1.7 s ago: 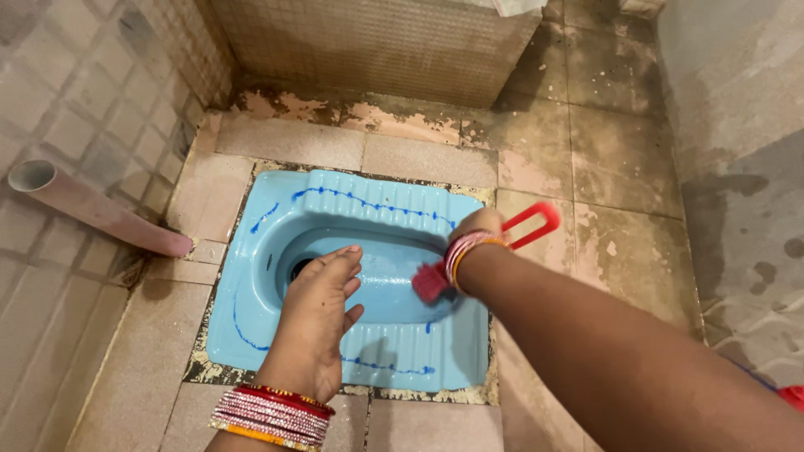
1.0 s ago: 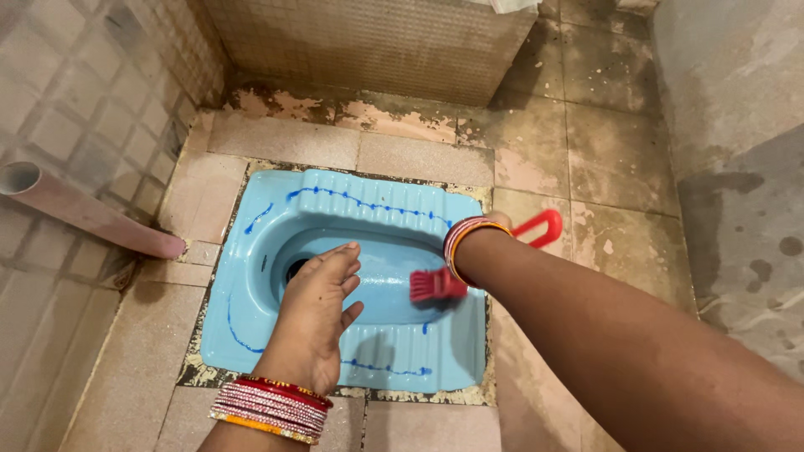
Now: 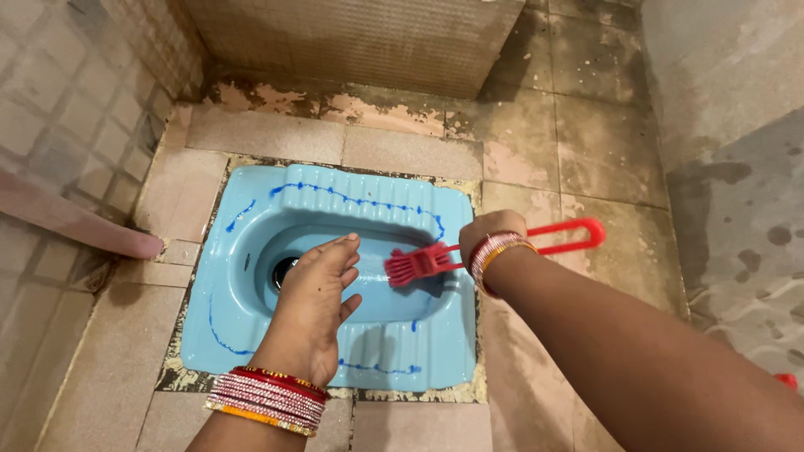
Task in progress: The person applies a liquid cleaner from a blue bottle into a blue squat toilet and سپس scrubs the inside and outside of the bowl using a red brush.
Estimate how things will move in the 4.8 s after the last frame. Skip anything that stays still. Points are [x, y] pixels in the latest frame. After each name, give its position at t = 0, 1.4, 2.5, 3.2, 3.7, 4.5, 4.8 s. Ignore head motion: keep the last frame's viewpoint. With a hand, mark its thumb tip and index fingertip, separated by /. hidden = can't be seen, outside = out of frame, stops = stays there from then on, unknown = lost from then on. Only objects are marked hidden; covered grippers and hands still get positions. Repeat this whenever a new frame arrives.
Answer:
red toilet brush: [492, 250] [361, 265] [396, 273] [441, 282] [477, 291] [504, 254] [489, 261]
left hand: [354, 235]/[353, 243] [194, 200]/[210, 213] [227, 220]/[242, 232] [280, 234]/[286, 245] [338, 235]/[341, 247] [403, 238]/[397, 249] [394, 234]/[388, 245]
right hand: [496, 274]/[487, 257] [344, 267]/[352, 264] [391, 274]/[390, 270] [430, 283]/[418, 270] [460, 302]/[453, 284] [502, 281]/[496, 262] [478, 281]/[475, 264]

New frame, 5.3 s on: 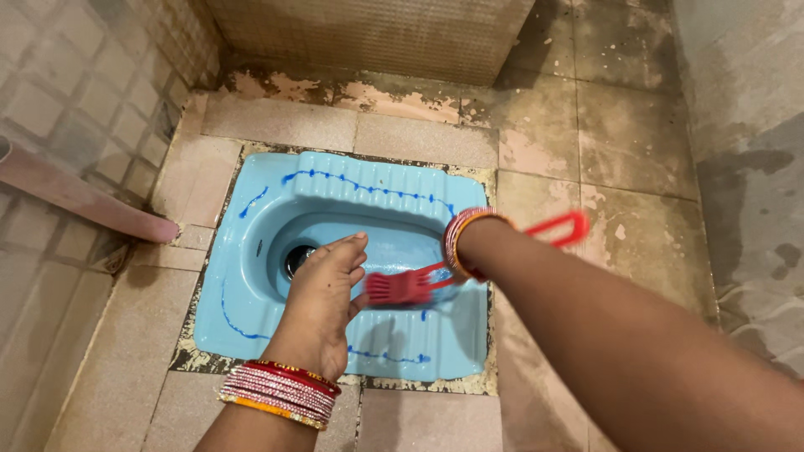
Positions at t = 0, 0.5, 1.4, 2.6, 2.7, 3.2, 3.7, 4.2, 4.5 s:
red toilet brush: [471, 261] [467, 248] [471, 239] [424, 221] [407, 227] [491, 244] [381, 277] [417, 235] [408, 262]
left hand: [361, 230]/[363, 239] [369, 228]/[372, 237] [341, 223]/[347, 235] [315, 214]/[327, 225] [317, 216]/[327, 227] [321, 223]/[326, 234] [277, 222]/[290, 231] [265, 212]/[278, 225] [263, 207]/[277, 221]
right hand: [460, 286]/[461, 274] [460, 290]/[458, 264] [461, 263]/[463, 250] [406, 231]/[402, 228] [383, 231]/[375, 223] [475, 251]/[471, 242] [384, 275]/[380, 262] [420, 266]/[416, 250] [412, 290]/[404, 274]

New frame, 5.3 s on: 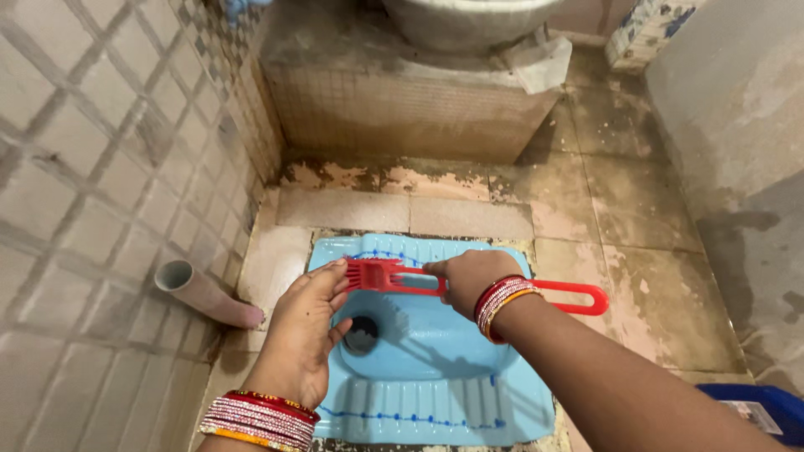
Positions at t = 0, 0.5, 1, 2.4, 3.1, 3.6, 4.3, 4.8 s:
red toilet brush: [467, 286] [432, 266] [493, 269] [460, 276] [473, 286] [563, 302] [562, 311] [483, 296]
left hand: [340, 260]/[347, 266] [341, 230]/[349, 238] [391, 220]/[391, 233] [439, 224]/[436, 236] [454, 230]/[451, 241] [467, 232]/[459, 242] [480, 241]/[470, 248] [495, 244]/[485, 251]
right hand: [447, 298]/[427, 270] [419, 278]/[404, 254] [483, 280]/[466, 256] [462, 289]/[450, 260] [475, 295]/[462, 270] [562, 313]/[550, 286] [559, 323]/[550, 294] [487, 311]/[481, 283]

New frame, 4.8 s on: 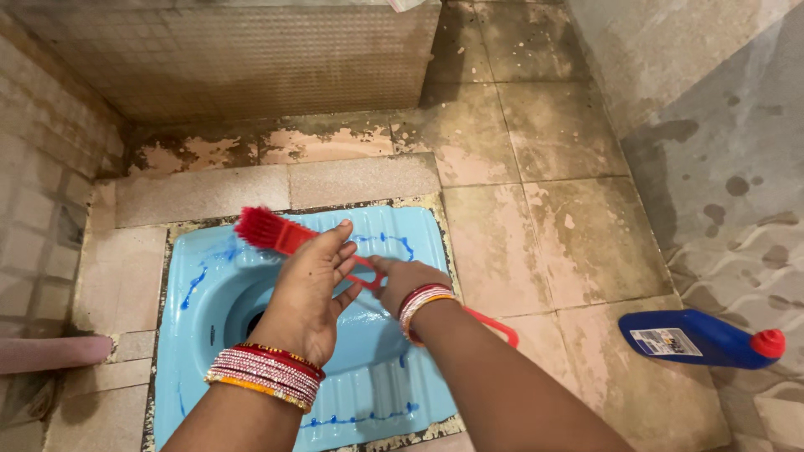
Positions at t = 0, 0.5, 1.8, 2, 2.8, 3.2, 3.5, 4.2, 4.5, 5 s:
red toilet brush: [374, 279] [444, 291] [471, 298] [508, 324] [542, 380] [545, 351] [554, 375] [564, 335] [543, 345] [516, 314]
left hand: [345, 225]/[349, 232] [356, 225]/[359, 238] [371, 241]/[372, 251] [379, 248]/[386, 251] [402, 274]/[402, 281] [425, 298]/[426, 298] [431, 303]/[427, 301] [440, 291]/[439, 293] [427, 267]/[424, 275] [418, 259]/[414, 266]
right hand: [377, 296]/[373, 262] [442, 311]/[440, 273] [463, 311]/[464, 280] [495, 335]/[495, 299] [522, 388]/[506, 357] [539, 351]/[519, 319] [536, 389]/[516, 359] [554, 345]/[542, 308] [529, 350]/[529, 312] [510, 317]/[503, 293]

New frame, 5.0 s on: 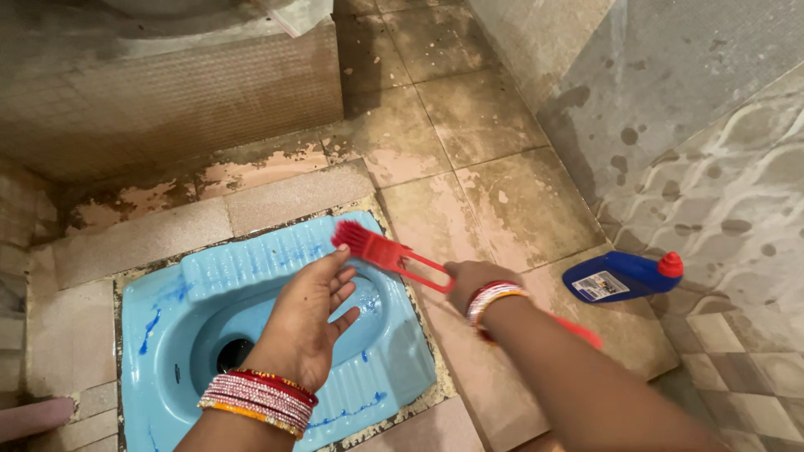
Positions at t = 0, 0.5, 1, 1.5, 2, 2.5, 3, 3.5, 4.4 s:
red toilet brush: [460, 285] [481, 278] [489, 287] [411, 289] [361, 310] [406, 285] [344, 356] [412, 305] [391, 345]
left hand: [343, 250]/[348, 259] [350, 249]/[357, 253] [336, 254]/[344, 261] [299, 264]/[314, 269] [250, 279]/[272, 285] [230, 280]/[253, 288] [201, 299]/[229, 303] [177, 319]/[207, 319] [146, 355]/[180, 352]
right hand: [453, 289]/[446, 270] [474, 288]/[464, 256] [474, 303]/[461, 284] [409, 318]/[404, 297] [321, 318]/[316, 307] [400, 306]/[399, 291] [320, 375]/[323, 362] [398, 335]/[405, 327] [374, 363]/[375, 357]

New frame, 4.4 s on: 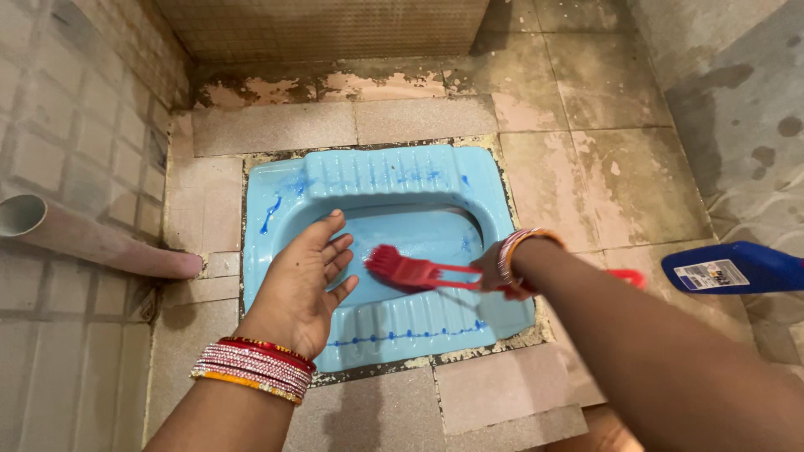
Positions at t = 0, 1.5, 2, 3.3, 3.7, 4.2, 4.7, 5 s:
red toilet brush: [502, 276] [460, 281] [549, 242] [540, 194] [554, 251] [556, 245] [552, 214] [499, 214]
left hand: [338, 210]/[341, 224] [460, 183]/[446, 195] [458, 180]/[448, 192] [461, 176]/[453, 189] [479, 187]/[463, 199] [484, 192]/[467, 204] [446, 182]/[434, 197] [421, 169]/[422, 180]
right hand: [486, 288]/[480, 285] [468, 292]/[448, 275] [546, 251]/[523, 249] [546, 225]/[500, 198] [535, 266]/[507, 249] [558, 254]/[540, 244] [549, 227]/[520, 204] [476, 213]/[452, 200]

